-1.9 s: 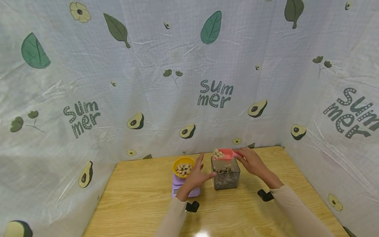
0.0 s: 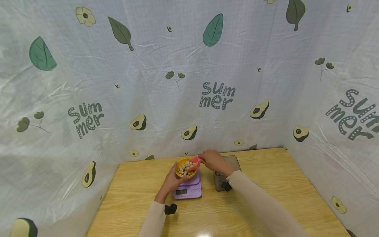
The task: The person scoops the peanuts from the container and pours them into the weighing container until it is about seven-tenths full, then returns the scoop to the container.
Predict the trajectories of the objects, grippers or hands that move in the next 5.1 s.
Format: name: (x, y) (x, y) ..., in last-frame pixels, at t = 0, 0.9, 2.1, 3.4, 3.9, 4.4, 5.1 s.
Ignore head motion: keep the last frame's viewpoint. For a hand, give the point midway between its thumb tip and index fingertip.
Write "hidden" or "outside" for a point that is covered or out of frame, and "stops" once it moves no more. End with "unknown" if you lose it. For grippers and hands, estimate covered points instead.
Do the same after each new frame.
pink plastic scoop: (194, 163) (200, 157) (229, 161) (228, 169) (226, 169) (224, 169) (225, 164)
left hand: (180, 169) (180, 169) (208, 162) (217, 166) stops
right hand: (196, 161) (205, 155) (235, 159) (229, 166) (228, 165) (226, 167) (227, 163)

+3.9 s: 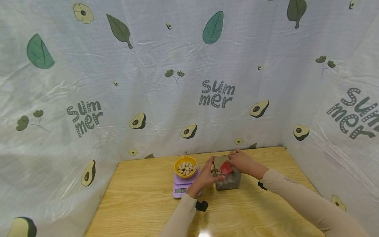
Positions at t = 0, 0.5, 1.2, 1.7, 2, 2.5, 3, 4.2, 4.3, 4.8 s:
pink plastic scoop: (226, 168) (224, 168) (224, 163) (226, 161) (228, 159) (223, 153) (209, 151) (194, 159) (193, 158) (199, 155)
scoopful of peanuts: hidden (219, 172) (219, 164) (221, 162) (222, 160) (217, 153) (203, 152) (190, 162) (188, 163) hidden
left hand: (216, 165) (216, 166) (216, 165) (216, 166) (216, 166) (206, 158) (188, 157) (179, 168) stops
right hand: (228, 164) (226, 166) (227, 162) (231, 160) (234, 159) (228, 152) (214, 151) (196, 157) (196, 156) (203, 153)

